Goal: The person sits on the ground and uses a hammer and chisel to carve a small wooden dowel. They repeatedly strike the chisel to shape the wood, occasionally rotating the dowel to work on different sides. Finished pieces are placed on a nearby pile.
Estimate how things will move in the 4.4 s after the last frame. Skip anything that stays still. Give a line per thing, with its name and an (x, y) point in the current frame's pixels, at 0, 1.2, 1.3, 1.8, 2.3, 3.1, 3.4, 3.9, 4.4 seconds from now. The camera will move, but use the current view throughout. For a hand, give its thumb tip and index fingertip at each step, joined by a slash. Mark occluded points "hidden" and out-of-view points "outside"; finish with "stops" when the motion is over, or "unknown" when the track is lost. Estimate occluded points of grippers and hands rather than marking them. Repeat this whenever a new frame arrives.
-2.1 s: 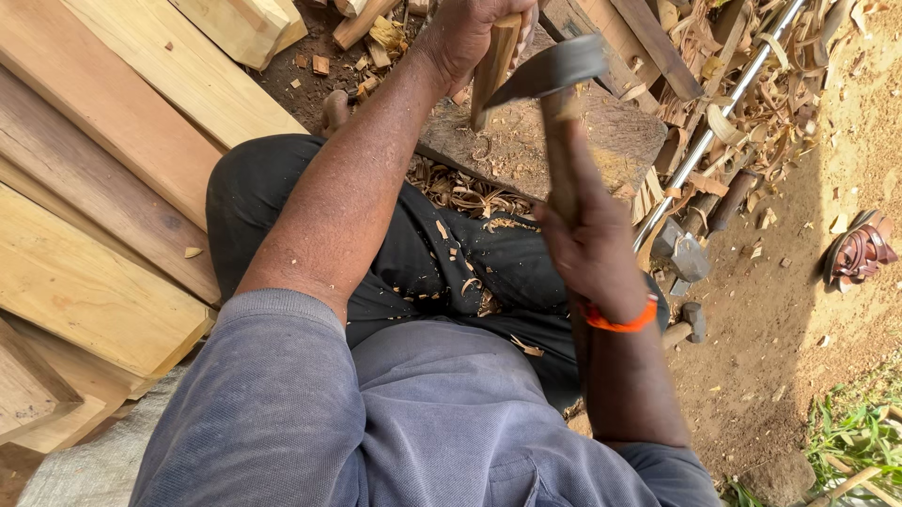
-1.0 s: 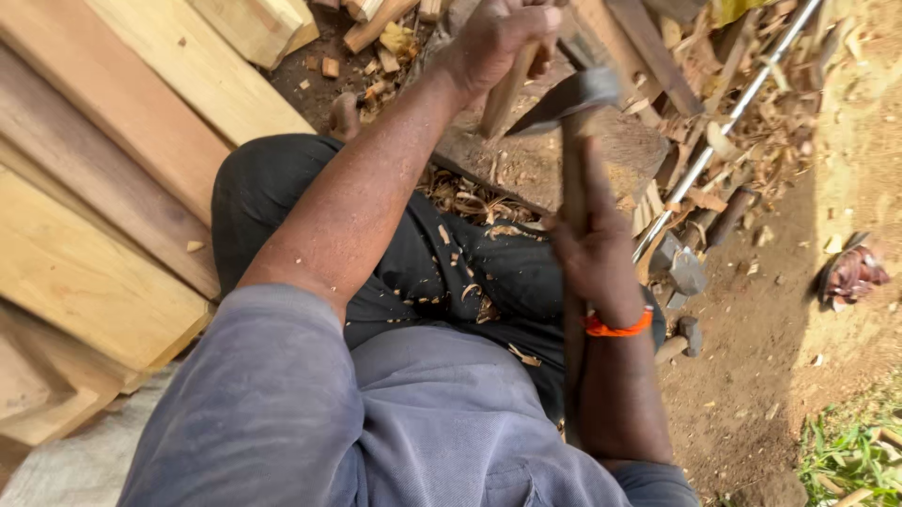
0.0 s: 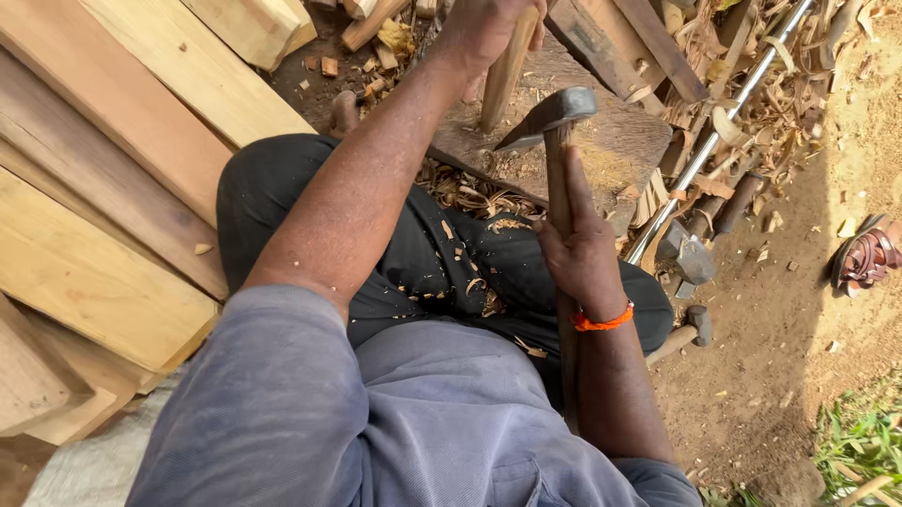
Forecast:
adze with steel head and wooden handle: (560, 190) (572, 162) (601, 173) (638, 163) (625, 170) (558, 171) (582, 157) (547, 162) (549, 164)
left hand: outside/(541, 16) (561, 4)/(542, 38) (558, 7)/(539, 42) (557, 2)/(539, 35) (552, 4)/(537, 38) outside/(528, 5) outside/(531, 4) outside/(534, 21) outside/(529, 20)
right hand: (540, 228)/(573, 151) (553, 207)/(588, 98) (574, 210)/(628, 104) (595, 203)/(676, 106) (597, 211)/(670, 122) (529, 205)/(561, 113) (555, 196)/(602, 99) (534, 203)/(562, 117) (536, 208)/(566, 119)

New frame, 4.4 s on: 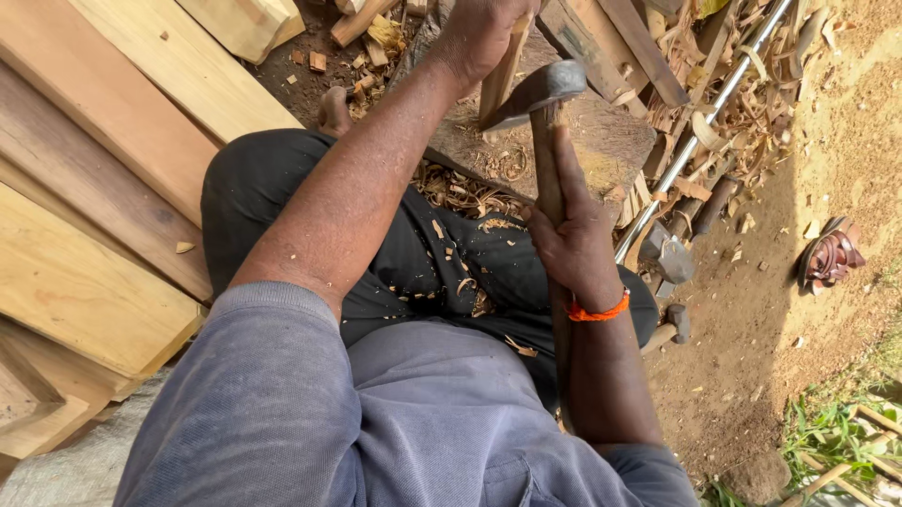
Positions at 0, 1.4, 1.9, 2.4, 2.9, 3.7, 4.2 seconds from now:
adze with steel head and wooden handle: (547, 169) (600, 188) (679, 196) (696, 197) (640, 179) (576, 178) (582, 169)
left hand: outside/(530, 21) outside/(546, 46) (566, 4)/(543, 53) outside/(541, 45) outside/(532, 35) outside/(528, 24) outside/(521, 22)
right hand: (532, 213)/(566, 125) (573, 231)/(628, 141) (613, 217)/(738, 121) (616, 224)/(750, 126) (593, 207)/(683, 117) (552, 218)/(602, 137) (556, 215)/(608, 134)

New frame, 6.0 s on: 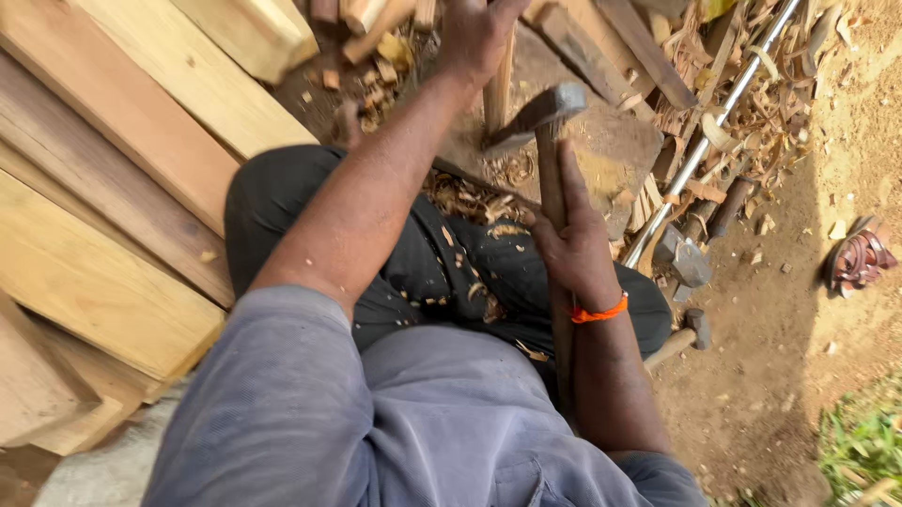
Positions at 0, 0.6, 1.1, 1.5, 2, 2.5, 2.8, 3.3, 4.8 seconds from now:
adze with steel head and wooden handle: (552, 190) (544, 199) (549, 199) (556, 192) (676, 181) (625, 175) (676, 190) (656, 181) (543, 173)
short faceted wooden dowel: (498, 85) (502, 62) (492, 70) (502, 85) (502, 95) (501, 101) (503, 99) (500, 101) (492, 87)
left hand: outside outside outside/(492, 1) outside/(528, 38) (543, 21)/(534, 57) (553, 27)/(534, 58) (550, 29)/(536, 58) (549, 25)/(534, 56) (529, 15)/(526, 43)
right hand: (532, 219)/(572, 146) (566, 185)/(549, 156) (538, 253)/(577, 180) (533, 238)/(580, 158) (618, 218)/(725, 127) (585, 210)/(667, 110) (613, 218)/(723, 124) (600, 220)/(699, 120) (528, 217)/(549, 131)

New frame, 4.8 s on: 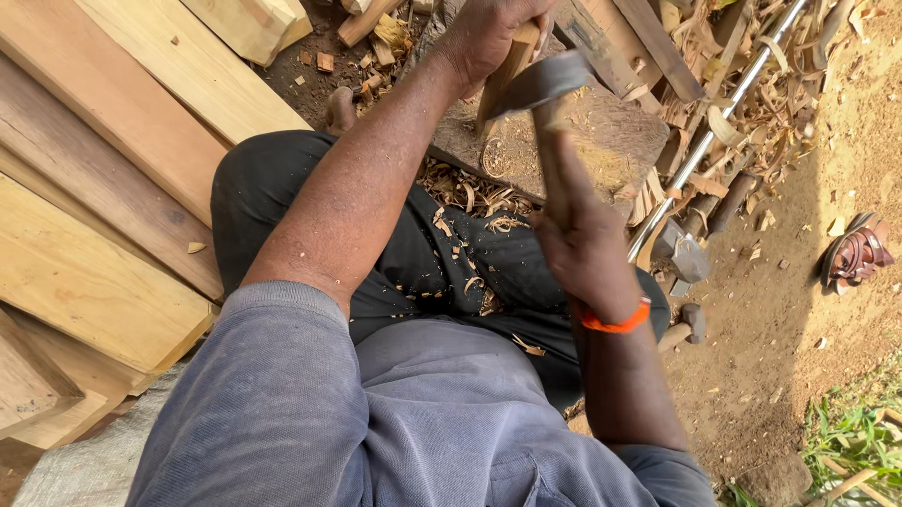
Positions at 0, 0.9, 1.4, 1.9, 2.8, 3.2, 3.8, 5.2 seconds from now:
adze with steel head and wooden handle: (555, 172) (576, 181) (557, 177) (543, 185) (624, 180) (587, 177) (623, 179) (567, 172)
short faceted wooden dowel: (505, 75) (499, 76) (507, 78) (508, 88) (513, 102) (511, 99) (513, 97) (498, 80)
left hand: outside/(544, 30) outside/(539, 18) (544, 24)/(542, 20) (557, 24)/(552, 4) (589, 27)/(570, 52) (587, 26)/(568, 53) (573, 18)/(558, 42) (546, 12)/(541, 31)
right hand: (537, 217)/(566, 128) (550, 222)/(596, 137) (540, 231)/(577, 157) (531, 234)/(563, 156) (584, 219)/(665, 118) (567, 218)/(629, 122) (586, 218)/(661, 123) (549, 215)/(593, 133)

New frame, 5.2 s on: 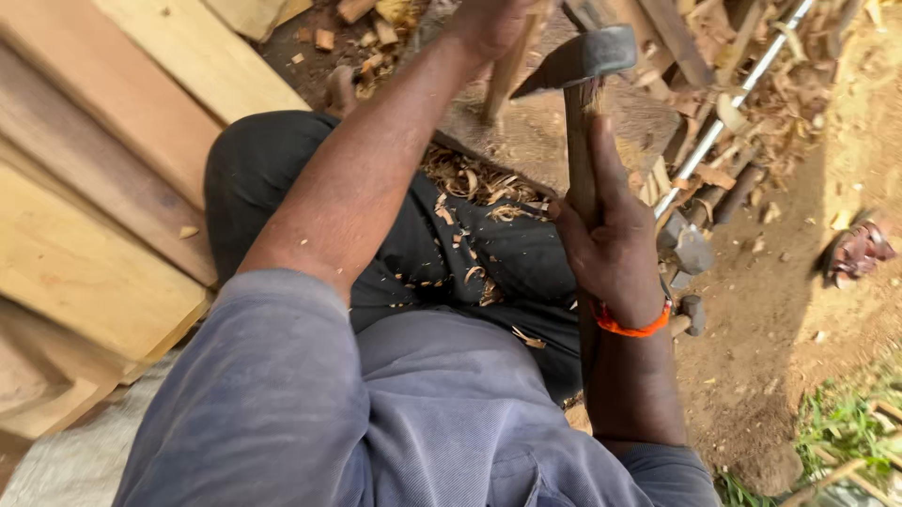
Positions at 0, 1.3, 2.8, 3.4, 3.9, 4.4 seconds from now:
adze with steel head and wooden handle: (581, 162) (558, 179) (601, 201) (600, 212) (601, 217) (597, 224)
short faceted wooden dowel: (509, 66) (504, 81) (513, 58) outside outside (561, 38)
left hand: outside/(555, 15) (562, 12)/(556, 2) (552, 14)/outside outside (596, 21)/outside outside
right hand: (560, 206)/(610, 122) (538, 224)/(575, 140) (574, 234)/(636, 162) (567, 249)/(631, 173) (565, 249)/(629, 172) (560, 251)/(629, 177)

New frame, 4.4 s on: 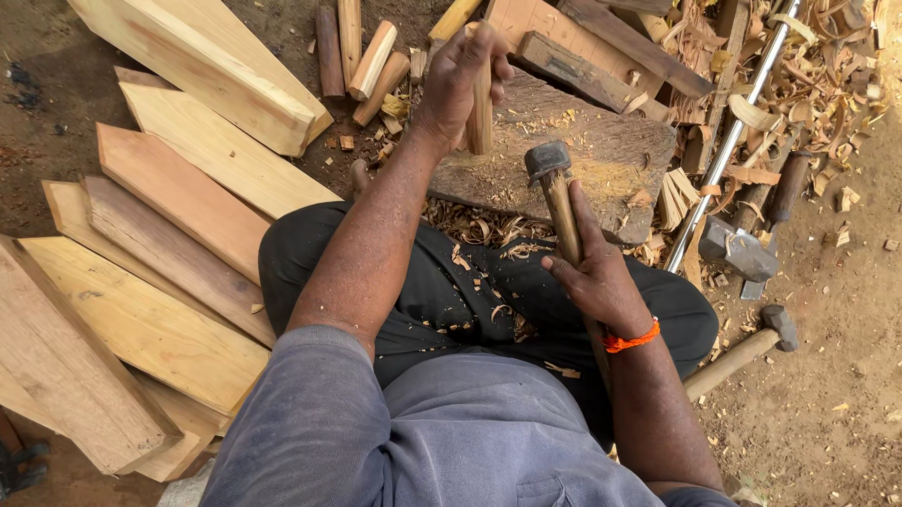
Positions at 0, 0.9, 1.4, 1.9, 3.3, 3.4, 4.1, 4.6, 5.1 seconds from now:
adze with steel head and wooden handle: (567, 228) (559, 221) (606, 206) (565, 191) (558, 196) (548, 202) (545, 205) (565, 197) (548, 208)
short faceted wooden dowel: (479, 92) (490, 114) (497, 129) (493, 136) (481, 132) (483, 136) (492, 132) (487, 128) (482, 131)
left hand: (482, 40)/(504, 52) (494, 62)/(504, 84) (523, 82)/(511, 98) (520, 82)/(515, 96) (501, 71)/(501, 103) (502, 75)/(499, 107) (507, 74)/(506, 95) (503, 73)/(504, 91) (496, 70)/(496, 97)
right hand: (543, 261)/(579, 179) (539, 255)/(565, 175) (569, 237)/(627, 129) (547, 236)/(580, 138) (545, 241)/(571, 155) (539, 246)/(557, 159) (538, 251)/(548, 166) (548, 242)/(575, 158) (542, 248)/(552, 168)

